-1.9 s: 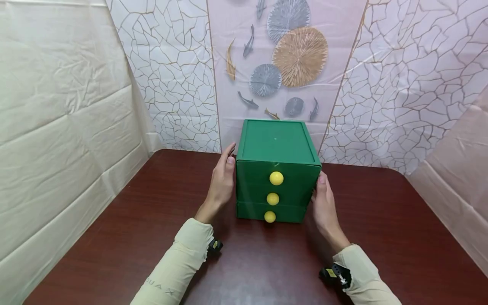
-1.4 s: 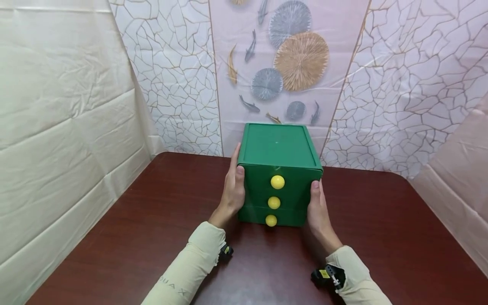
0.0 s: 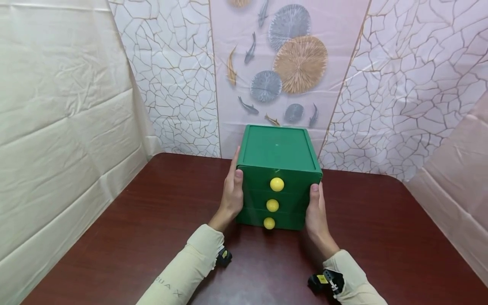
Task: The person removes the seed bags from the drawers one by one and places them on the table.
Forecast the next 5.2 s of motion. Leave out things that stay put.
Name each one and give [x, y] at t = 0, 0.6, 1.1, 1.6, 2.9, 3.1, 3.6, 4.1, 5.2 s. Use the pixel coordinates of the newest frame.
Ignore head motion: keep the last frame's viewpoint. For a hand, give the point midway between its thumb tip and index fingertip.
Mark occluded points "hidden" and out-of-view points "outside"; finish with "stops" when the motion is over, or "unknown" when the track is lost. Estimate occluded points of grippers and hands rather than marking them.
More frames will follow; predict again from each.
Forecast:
left hand: [245, 158] [239, 151] [248, 143] stops
right hand: [319, 177] [320, 176] [320, 176] [319, 177] [307, 196] [294, 205] [273, 216] [275, 225] [274, 223]

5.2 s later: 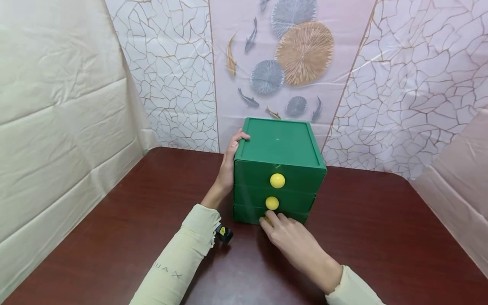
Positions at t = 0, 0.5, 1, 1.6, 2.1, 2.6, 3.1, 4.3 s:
green plastic drawer with yellow knob: [268, 215] [268, 215] [269, 215] [269, 220] [269, 222] [270, 225] [270, 228] [271, 237]
right hand: [274, 223] [274, 222] [275, 222] [273, 227] [277, 231] [276, 233] [276, 237] [273, 246]

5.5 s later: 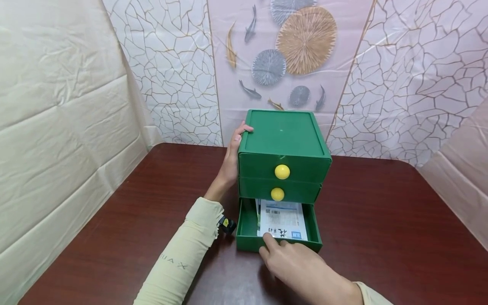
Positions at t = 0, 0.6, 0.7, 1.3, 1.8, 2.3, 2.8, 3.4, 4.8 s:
green plastic drawer with yellow knob: [278, 243] [277, 251] [277, 253] [279, 261] stops
white seed bag with blue print: [282, 219] [282, 219] [282, 219] [282, 219] [282, 219] [282, 219] [282, 219] [282, 219] [279, 229]
right hand: [276, 260] [273, 272] [273, 273] [273, 289] [273, 277] [276, 256] [295, 232] [296, 234] [291, 225]

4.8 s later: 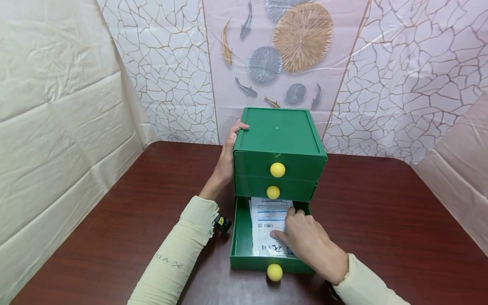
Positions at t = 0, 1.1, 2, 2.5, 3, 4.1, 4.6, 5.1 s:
white seed bag with blue print: [273, 226] [273, 226] [270, 225] [270, 224] [277, 225] [294, 237] [302, 244] [316, 244]
right hand: [287, 223] [283, 221] [287, 220] [287, 218] [294, 220] [310, 230] [317, 232] [329, 229]

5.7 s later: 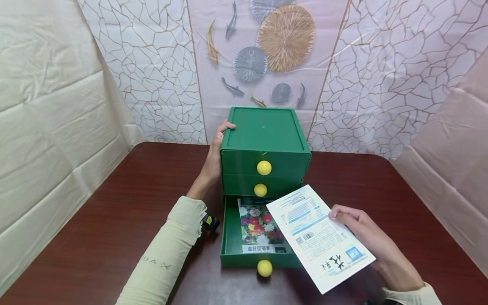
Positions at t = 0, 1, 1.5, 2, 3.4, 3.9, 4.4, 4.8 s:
white seed bag with blue print: [318, 236] [335, 220] hidden hidden [329, 207] [326, 210] [323, 204] [320, 202]
right hand: [333, 217] [347, 207] unknown

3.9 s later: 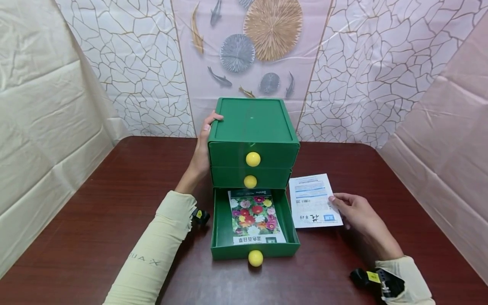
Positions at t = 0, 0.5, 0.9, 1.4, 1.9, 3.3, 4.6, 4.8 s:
right hand: [334, 197] [337, 199] [336, 204] [338, 207] [338, 206] [317, 199] [279, 211] [276, 212]

